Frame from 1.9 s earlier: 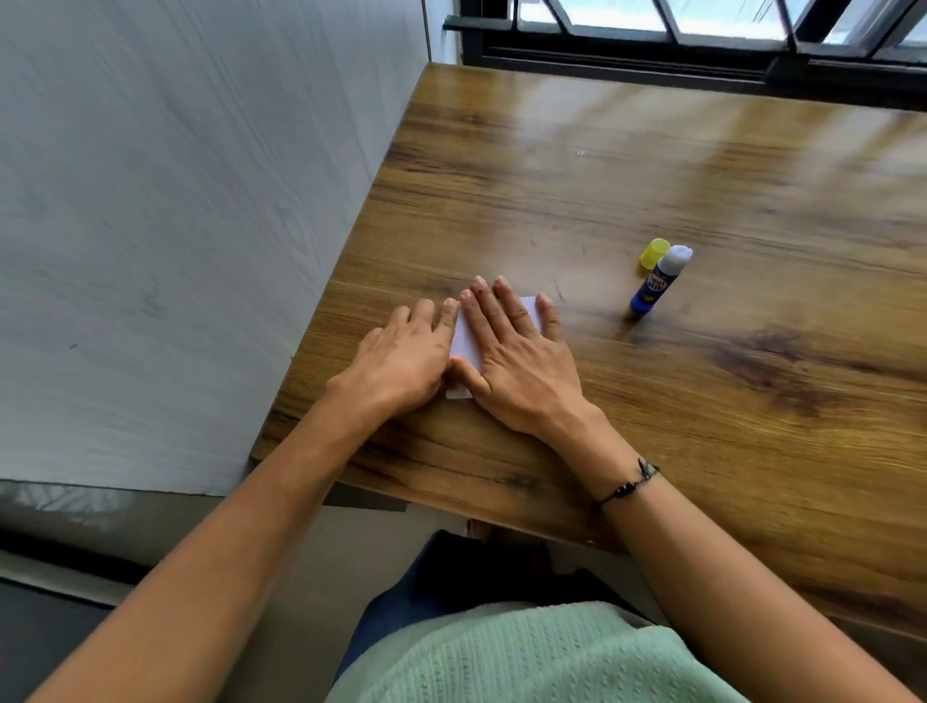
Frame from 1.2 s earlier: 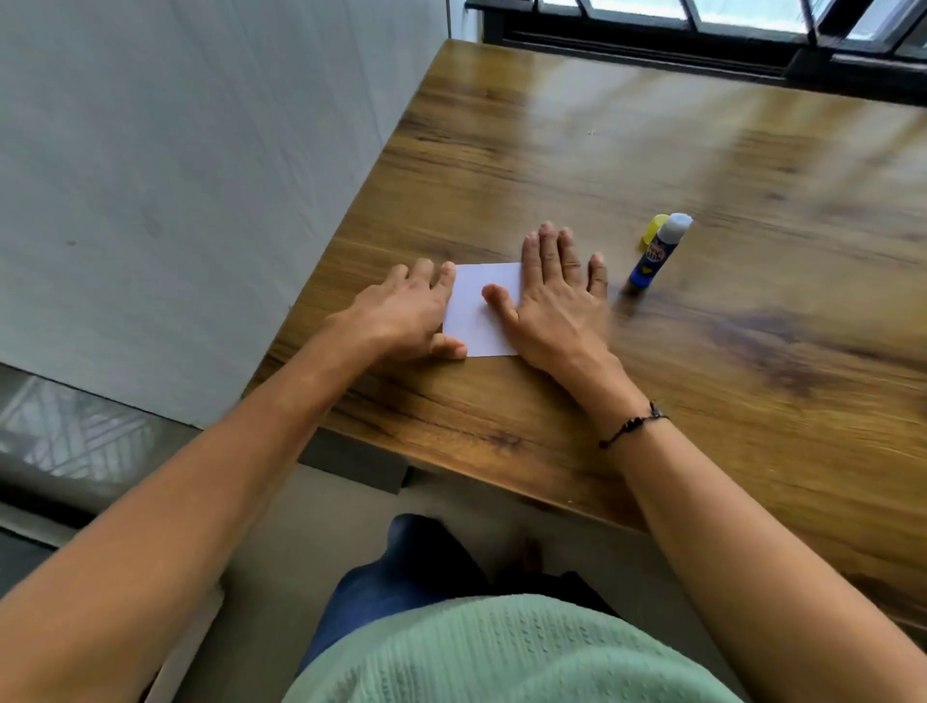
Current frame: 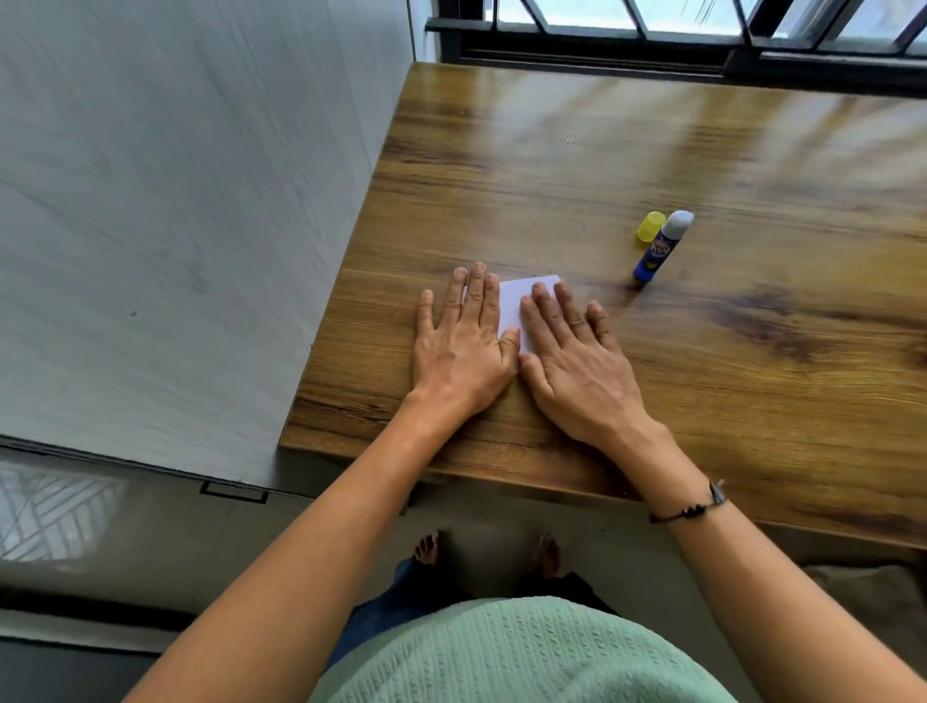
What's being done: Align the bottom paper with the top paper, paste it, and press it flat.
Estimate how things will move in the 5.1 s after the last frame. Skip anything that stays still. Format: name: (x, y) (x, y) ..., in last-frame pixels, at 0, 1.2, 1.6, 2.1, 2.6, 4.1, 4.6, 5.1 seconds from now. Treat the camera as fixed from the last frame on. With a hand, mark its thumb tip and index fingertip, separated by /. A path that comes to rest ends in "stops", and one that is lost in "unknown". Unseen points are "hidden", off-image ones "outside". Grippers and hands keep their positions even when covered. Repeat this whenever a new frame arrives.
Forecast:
white square of pasted paper: (514, 319) (524, 319) (507, 322) (462, 262) (489, 285) (528, 280) (524, 253) (487, 221)
left hand: (511, 324)/(489, 268) (518, 261)/(513, 261) (501, 237)/(501, 258) (415, 178)/(439, 187) (447, 206)/(464, 220) (470, 195)/(458, 171) (548, 170)/(541, 174) (444, 121)/(447, 138)
right hand: (524, 349)/(531, 291) (523, 261)/(533, 261) (505, 242)/(515, 252) (571, 276)/(553, 282) (542, 236)/(541, 239) (588, 221)/(587, 232) (552, 168)/(557, 180) (592, 215)/(580, 228)

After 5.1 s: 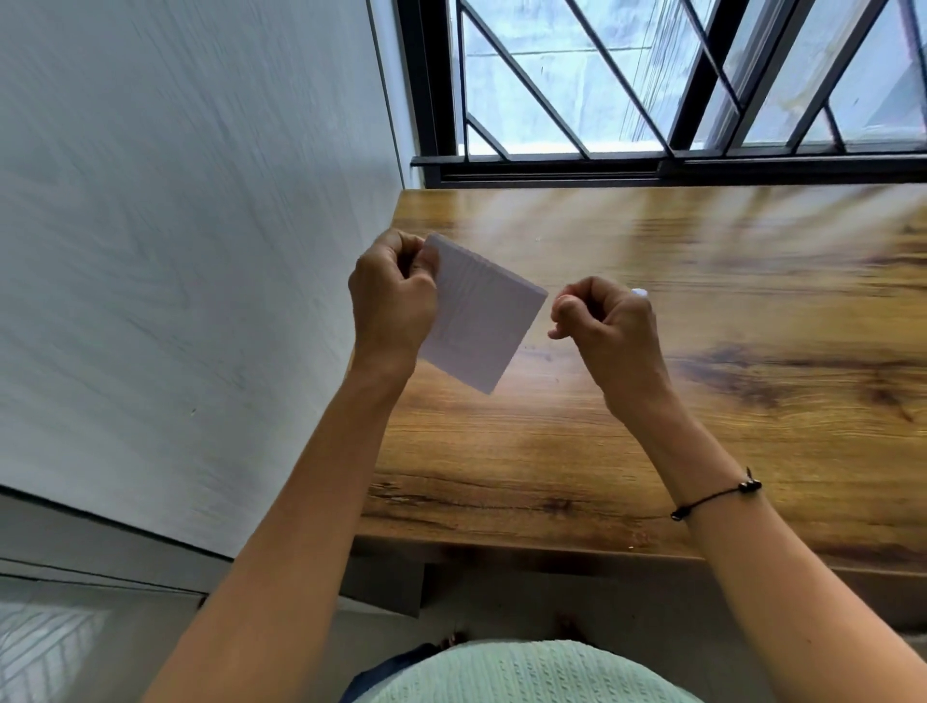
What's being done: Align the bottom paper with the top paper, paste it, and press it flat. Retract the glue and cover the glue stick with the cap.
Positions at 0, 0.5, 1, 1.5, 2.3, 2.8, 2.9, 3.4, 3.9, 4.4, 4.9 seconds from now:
white square of pasted paper: (475, 312) (501, 339) (494, 318) (475, 329) (480, 327) (511, 393) (512, 396) (524, 404) stops
blue glue stick: (639, 294) (639, 294) (639, 294) (639, 294) (639, 294) (639, 294) (639, 294) (639, 294) (639, 294) (653, 294) (715, 200)
left hand: (434, 241)/(437, 253) (451, 267)/(439, 234) (480, 238)/(480, 250) (408, 261)/(417, 263) (458, 244)/(460, 251) (455, 353)/(454, 327) (461, 363)/(465, 336) (501, 414)/(491, 370) (500, 408)/(493, 359) (639, 321)/(634, 315) (644, 248)/(655, 246)
right hand: (559, 300)/(551, 311) (538, 287)/(536, 317) (539, 296)/(536, 310) (539, 286)/(521, 305) (527, 313)/(532, 341) (541, 343)/(541, 338) (541, 348)/(543, 330) (521, 433)/(523, 383) (556, 429)/(576, 368) (637, 344)/(629, 311) (651, 265)/(616, 283)

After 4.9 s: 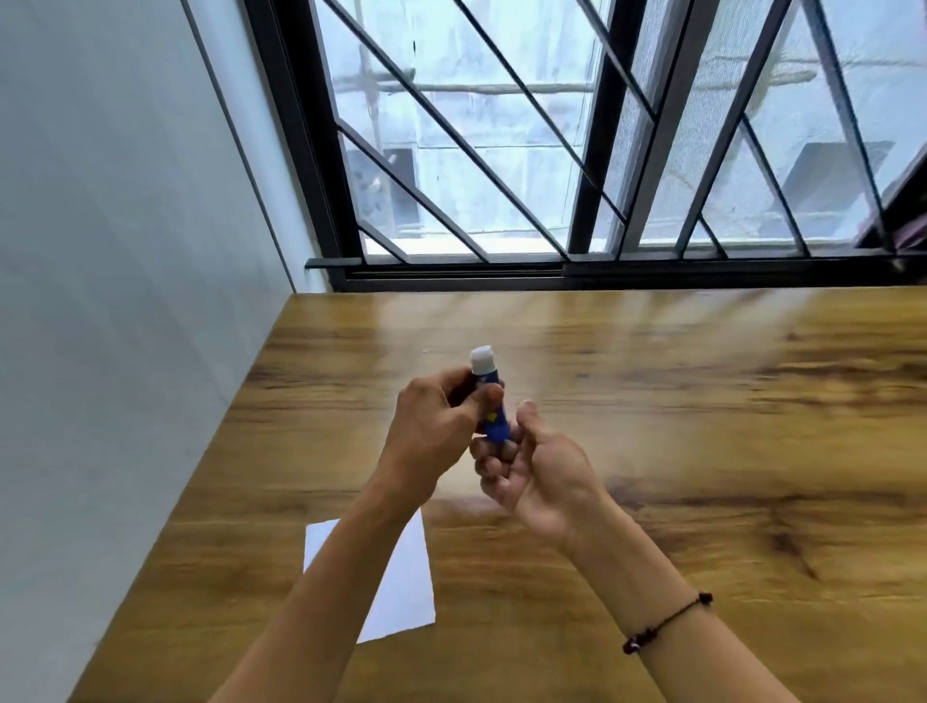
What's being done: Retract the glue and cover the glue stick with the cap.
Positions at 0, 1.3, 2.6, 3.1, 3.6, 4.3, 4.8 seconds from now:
blue glue stick: (490, 396) (448, 390) (426, 395) stops
left hand: (498, 388)/(507, 388) (474, 387)/(478, 383) (459, 386)/(463, 385) stops
right hand: (517, 399)/(474, 424) (470, 411)/(444, 412) (464, 409)/(434, 418) (461, 414)/(439, 410) (449, 425)/(441, 406) (461, 412)/(432, 417) (459, 418)/(440, 411)

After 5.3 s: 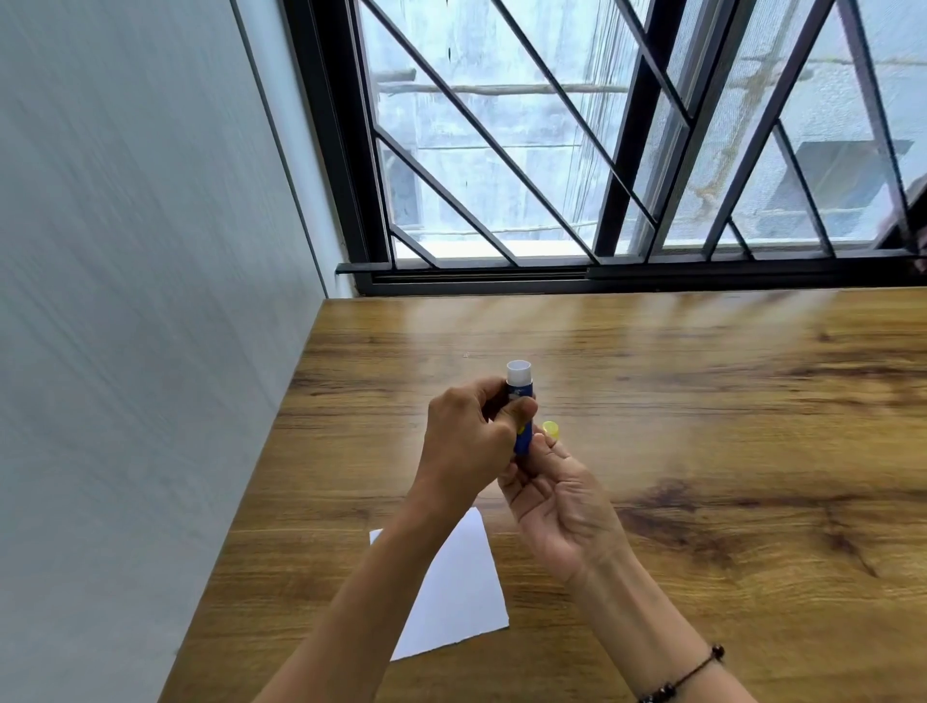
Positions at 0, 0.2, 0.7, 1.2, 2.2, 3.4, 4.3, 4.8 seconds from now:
blue glue stick: (521, 410) (523, 408) (525, 408) (522, 409) (528, 408) (521, 410) (515, 407) (476, 413)
left hand: (528, 396)/(531, 389) (529, 393)/(532, 393) (533, 392)/(535, 395) (529, 395)/(530, 390) (539, 392)/(536, 387) (527, 392)/(532, 395) (523, 394)/(526, 392) (485, 393)/(496, 403)
right hand: (525, 427)/(509, 418) (534, 420)/(500, 430) (540, 420)/(507, 431) (537, 419)/(506, 431) (547, 421)/(507, 427) (532, 425)/(504, 433) (535, 418)/(496, 427) (500, 459)/(497, 425)

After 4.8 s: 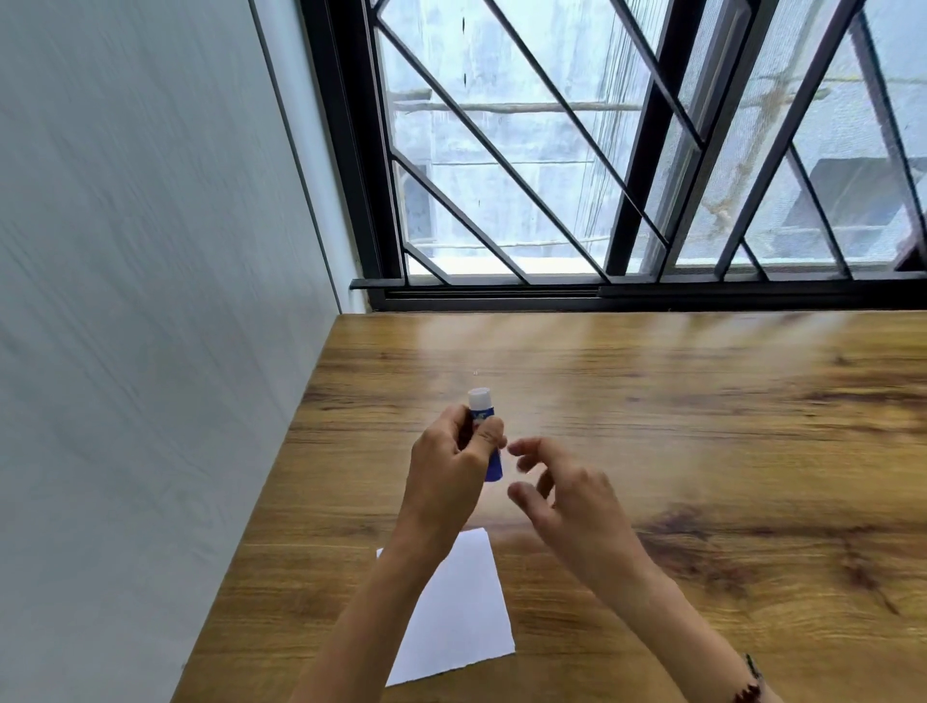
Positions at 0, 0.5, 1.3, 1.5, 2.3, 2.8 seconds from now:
blue glue stick: (485, 433) (487, 426) (502, 434) (501, 440) (511, 464) (525, 482)
yellow glue stick cap: (553, 467) (547, 476) (543, 411) (541, 419) (543, 434) (532, 448)
left hand: (494, 414)/(505, 425) (502, 423)/(513, 432) (526, 429)/(530, 418) (522, 438)/(529, 427) (543, 463)/(542, 450) (538, 477)/(538, 461)
right hand: (509, 480)/(506, 445) (544, 466)/(528, 457) (531, 422)/(532, 399) (534, 432)/(526, 405) (510, 434)/(536, 432) (507, 456)/(525, 438)

